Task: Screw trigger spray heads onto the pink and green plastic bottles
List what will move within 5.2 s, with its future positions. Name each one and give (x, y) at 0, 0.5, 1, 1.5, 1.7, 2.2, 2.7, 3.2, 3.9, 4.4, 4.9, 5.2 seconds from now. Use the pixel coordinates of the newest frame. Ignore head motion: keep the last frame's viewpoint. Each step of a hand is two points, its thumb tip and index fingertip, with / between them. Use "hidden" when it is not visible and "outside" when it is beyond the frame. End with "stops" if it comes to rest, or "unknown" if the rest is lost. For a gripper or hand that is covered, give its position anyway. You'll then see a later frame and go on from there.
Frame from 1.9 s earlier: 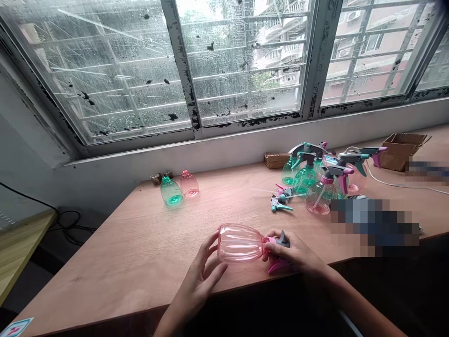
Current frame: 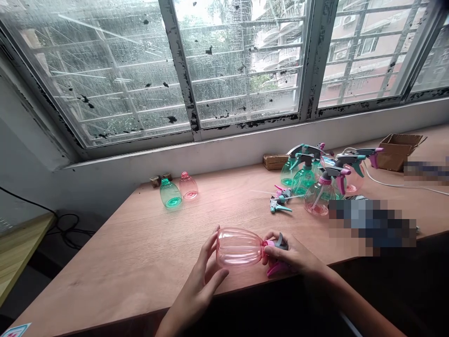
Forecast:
translucent pink plastic bottle: (239, 246) (239, 246) (239, 250) (240, 249) (240, 250) (242, 252) (243, 255) (246, 265) (242, 252) (246, 265) (303, 223) (309, 212)
pink and grey trigger spray head: (278, 250) (278, 250) (278, 251) (279, 251) (279, 251) (281, 250) (281, 252) (283, 255) (284, 235) (281, 265) (307, 195) (313, 186)
left hand: (226, 266)/(220, 232) (223, 261)/(220, 233) (228, 265)/(221, 236) (229, 270)/(221, 234) (230, 271)/(222, 234) (231, 276)/(219, 234) (232, 280)/(219, 235) (235, 287)/(235, 258) (234, 281)/(227, 246) (245, 299)/(236, 246) (233, 282)/(232, 245) (232, 282)/(232, 245)
right hand: (265, 248)/(265, 248) (264, 248)/(265, 248) (264, 249)/(265, 249) (265, 251)/(265, 249) (265, 251)/(265, 249) (265, 252)/(266, 247) (267, 243)/(265, 248) (269, 230)/(265, 249) (299, 215)/(269, 235) (255, 296)/(248, 252) (292, 220)/(305, 208) (298, 214)/(316, 195)

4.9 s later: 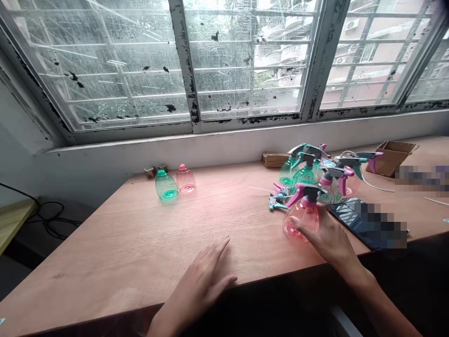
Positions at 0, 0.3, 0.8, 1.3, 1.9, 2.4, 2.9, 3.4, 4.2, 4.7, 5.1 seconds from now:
translucent pink plastic bottle: (302, 221) (308, 210) stops
pink and grey trigger spray head: (309, 193) (316, 184) stops
translucent green plastic bottle: (166, 186) (166, 186) (166, 186) (164, 187) (199, 231) (232, 242) (211, 231) (211, 237) (211, 234) (219, 250) (204, 242)
teal and grey trigger spray head: (276, 203) (276, 203) (276, 203) (267, 203) (247, 232) (257, 242) (278, 225) (263, 304) (271, 252) (290, 230) (289, 237)
left hand: (231, 277)/(231, 240) (230, 277)/(231, 240) (179, 237)/(156, 212) (171, 188)/(150, 174) (198, 239)/(190, 219) (241, 266)/(226, 227) (202, 241)/(207, 231) (192, 240)/(204, 231) (194, 238)/(204, 230) (191, 240)/(200, 230) (175, 234)/(200, 228)
right hand: (292, 218)/(305, 206) (299, 211)/(316, 194) (297, 227)/(325, 203) (253, 218)/(260, 207) (244, 258)/(239, 222) (256, 249)/(243, 233) (285, 220)/(273, 218) (244, 264)/(238, 252) (263, 229)/(263, 222) (290, 220)/(278, 217) (288, 223)/(277, 226)

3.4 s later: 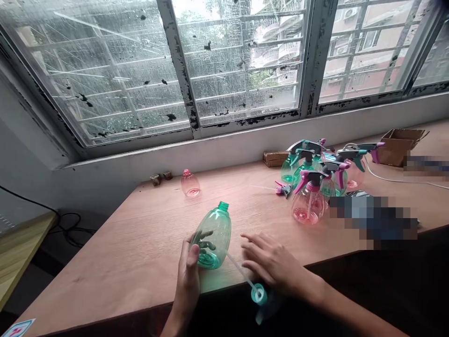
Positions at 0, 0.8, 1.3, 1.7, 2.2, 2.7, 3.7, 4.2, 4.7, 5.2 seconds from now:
translucent green plastic bottle: (213, 238) (212, 236) (220, 251) (206, 243) (207, 240) (214, 243) (239, 247) (240, 243) (239, 245) (241, 248)
teal and grey trigger spray head: (265, 301) (273, 250) (290, 228) (289, 235) (284, 233) (281, 240) stops
left hand: (194, 242)/(206, 232) (196, 240)/(206, 231) (193, 242)/(202, 232) (177, 236)/(202, 230) (180, 237)/(198, 227) (188, 237)/(194, 225) (232, 264)/(214, 226) (230, 262)/(216, 226) (232, 266)/(216, 224) (231, 270)/(217, 226)
right hand: (246, 263)/(240, 252) (263, 228)/(265, 221) (289, 218)/(277, 215) (287, 221)/(276, 224) (276, 235)/(270, 228) (269, 241)/(269, 236) (267, 241)/(267, 234) stops

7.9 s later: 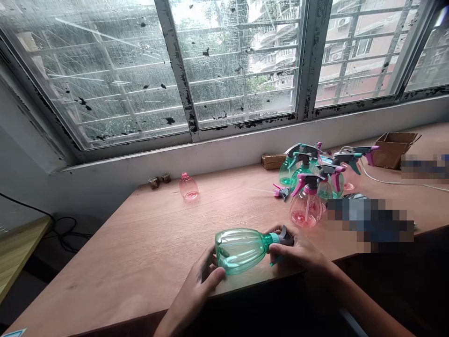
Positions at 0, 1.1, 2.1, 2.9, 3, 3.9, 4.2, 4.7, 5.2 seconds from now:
left hand: (223, 264)/(226, 240) (231, 277)/(219, 234) (234, 292)/(215, 234) (231, 285)/(218, 236) (230, 281)/(214, 234) (233, 289)/(214, 235) (229, 281)/(216, 235) stops

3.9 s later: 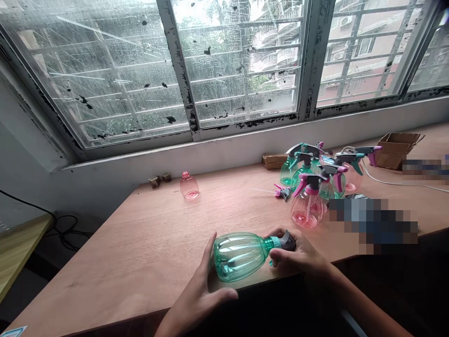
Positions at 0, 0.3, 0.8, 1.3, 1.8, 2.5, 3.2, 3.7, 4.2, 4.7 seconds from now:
left hand: (233, 289)/(215, 234) (230, 281)/(216, 234) (231, 279)/(216, 234) (231, 281)/(214, 233) (232, 282)/(216, 234) (231, 283)/(215, 233) (231, 282)/(216, 233) (231, 281)/(213, 232) (230, 278)/(216, 233) (229, 276)/(217, 234)

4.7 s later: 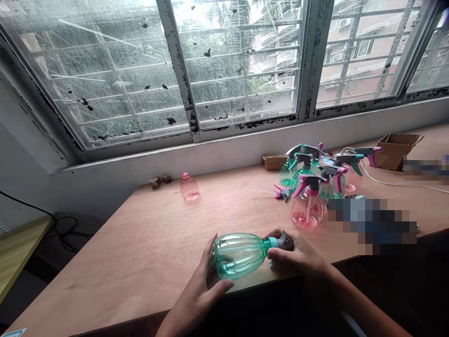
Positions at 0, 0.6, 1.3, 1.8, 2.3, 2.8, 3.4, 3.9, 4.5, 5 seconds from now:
left hand: (229, 277)/(217, 235) (230, 279)/(218, 236) (231, 282)/(217, 236) (231, 282)/(217, 237) (231, 281)/(218, 237) (231, 284)/(218, 237) stops

